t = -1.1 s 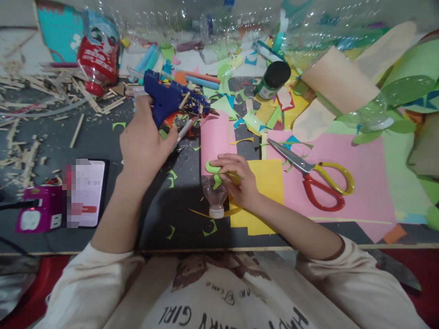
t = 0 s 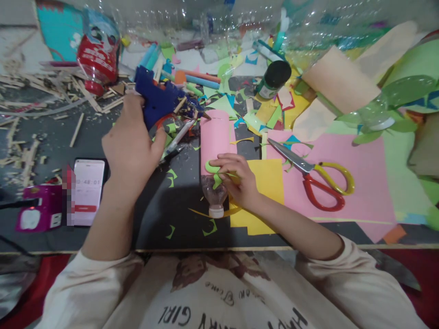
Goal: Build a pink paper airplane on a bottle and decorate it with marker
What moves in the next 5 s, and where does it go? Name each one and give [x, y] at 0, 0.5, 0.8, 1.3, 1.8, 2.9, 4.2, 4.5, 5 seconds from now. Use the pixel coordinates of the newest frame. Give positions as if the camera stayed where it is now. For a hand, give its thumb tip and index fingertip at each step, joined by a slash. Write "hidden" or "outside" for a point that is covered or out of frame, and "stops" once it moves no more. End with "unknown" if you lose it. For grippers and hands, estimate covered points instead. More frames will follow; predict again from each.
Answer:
blue hot glue gun: [162, 98] [177, 100] [176, 102] [164, 103] [128, 119] [127, 126] stops
green paper tail piece: [215, 173] [215, 173] [215, 173] [215, 173] [215, 172] [241, 160] [212, 120] stops
left hand: [160, 133]/[145, 108] [178, 135]/[159, 109] [171, 134]/[164, 112] [162, 138]/[148, 114] [138, 142]/[117, 126] [206, 151]/[216, 147] stops
right hand: [218, 174]/[215, 175] [219, 174]/[216, 175] [218, 174]/[215, 174] [219, 173]/[215, 174] [219, 172]/[215, 175] [237, 156]/[235, 159] [216, 117]/[210, 124] [222, 119]/[210, 127] [217, 119]/[210, 127]

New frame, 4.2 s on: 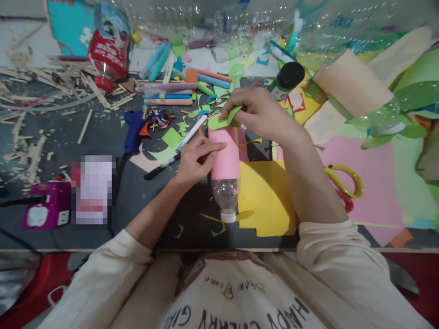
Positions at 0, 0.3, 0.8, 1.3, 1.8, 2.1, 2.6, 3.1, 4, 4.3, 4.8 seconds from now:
plastic bottle wrapped in pink paper: [225, 162] [225, 162] [225, 161] [225, 162] [226, 164] [226, 178] stops
green paper tail piece: [225, 119] [225, 118] [225, 119] [225, 118] [227, 120] [220, 135] [224, 134] [227, 134] [223, 136] [222, 135] [226, 135]
left hand: [216, 150]/[227, 147] [215, 150]/[229, 146] [215, 150]/[227, 146] [219, 152]/[227, 146] [220, 155]/[218, 139] [219, 154]/[214, 154] [217, 152]/[218, 141] [217, 153]/[218, 140] [215, 153]/[221, 145] [217, 153]/[219, 144] [217, 152]/[222, 138]
right hand: [229, 116]/[224, 123] [235, 118]/[223, 127] [229, 118]/[223, 127] [228, 108]/[229, 98] [229, 151]/[243, 116] [226, 164]/[237, 125] [227, 166]/[219, 140] stops

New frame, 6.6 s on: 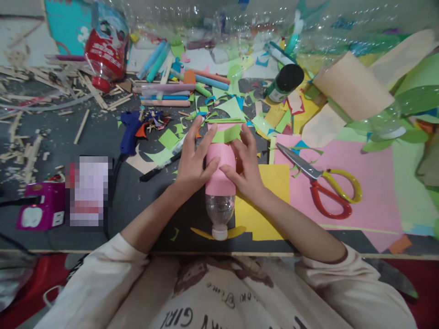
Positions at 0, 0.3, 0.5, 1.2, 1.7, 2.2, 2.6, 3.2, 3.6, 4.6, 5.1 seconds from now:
left hand: [219, 164]/[216, 127] [218, 161]/[224, 134] [218, 161]/[225, 136] [217, 159]/[218, 139] [218, 161]/[225, 137] [217, 161]/[222, 138] [218, 160]/[219, 139] [216, 161]/[222, 137] [216, 160]/[223, 137] [216, 160]/[223, 138] [217, 159]/[217, 138]

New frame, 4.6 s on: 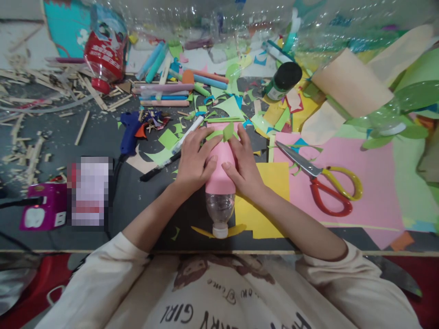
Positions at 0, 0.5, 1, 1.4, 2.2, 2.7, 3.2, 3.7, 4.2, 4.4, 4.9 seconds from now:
plastic bottle wrapped in pink paper: [220, 179] [221, 179] [221, 178] [221, 179] [221, 179] [221, 178] [218, 167] stops
green paper tail piece: [225, 133] [224, 134] [223, 134] [223, 135] [224, 134] [223, 134] [219, 122] [219, 117] stops
left hand: [216, 159]/[222, 137] [216, 158]/[216, 137] [217, 158]/[214, 136] [216, 158]/[216, 139] [217, 159]/[218, 137] [217, 157]/[216, 130] [211, 154]/[207, 122] [208, 151]/[208, 124] [208, 149]/[206, 123] [207, 149]/[206, 124] [219, 159]/[224, 142]
right hand: [220, 165]/[222, 130] [220, 167]/[227, 132] [221, 166]/[220, 135] [220, 166]/[219, 134] [222, 165]/[223, 132] [225, 163]/[227, 133] [221, 167]/[222, 135] [233, 156]/[231, 149] [238, 156]/[236, 144] [235, 156]/[235, 144] [234, 158]/[228, 153]

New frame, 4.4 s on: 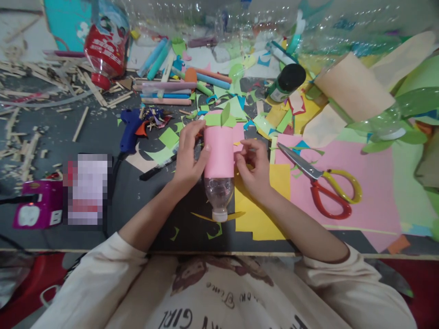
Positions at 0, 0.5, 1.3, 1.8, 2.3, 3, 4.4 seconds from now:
plastic bottle wrapped in pink paper: [219, 164] [219, 164] [217, 163] [218, 163] [219, 152] [218, 166] [218, 155]
green paper tail piece: [222, 117] [222, 118] [218, 116] [219, 117] [219, 105] hidden [218, 106]
pink paper wing with green edge: [238, 135] [238, 135] [238, 138] [249, 116] [283, 122] [252, 129] [283, 149]
left hand: [209, 149]/[208, 124] [221, 159]/[227, 143] [215, 153]/[219, 137] [216, 161]/[223, 136] [220, 159]/[217, 126] [205, 162]/[224, 147] [151, 126]/[119, 130]
right hand: [236, 157]/[237, 145] [236, 159]/[229, 154] [239, 129]/[232, 123] [259, 109]/[260, 108] [312, 116]/[308, 113] [234, 175]/[226, 171] [249, 148]/[250, 175]

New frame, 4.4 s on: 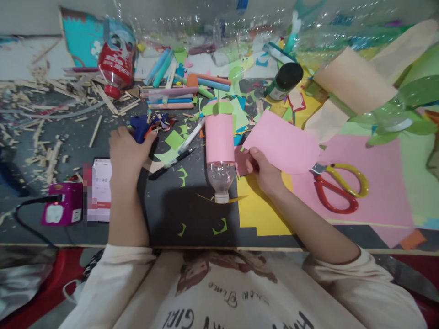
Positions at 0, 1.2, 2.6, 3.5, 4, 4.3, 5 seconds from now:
blue hot glue gun: [143, 126] [183, 137] [185, 139] [180, 136] [175, 134] [173, 132] [168, 127]
pink paper wing with green edge: [283, 144] [270, 137] [267, 140] [265, 142] [264, 144] [263, 146] [260, 146]
left hand: [158, 129]/[128, 134] [189, 153]/[178, 140] [184, 154]/[177, 142] [181, 150]/[171, 144] [179, 149]/[167, 138] [177, 146]/[167, 134] [177, 142]/[158, 127]
right hand: [249, 145]/[252, 171] [247, 142]/[246, 167] [241, 148]/[246, 174] [237, 153]/[247, 179] [235, 154]/[246, 179] [234, 158]/[241, 179] [233, 160]/[236, 177]

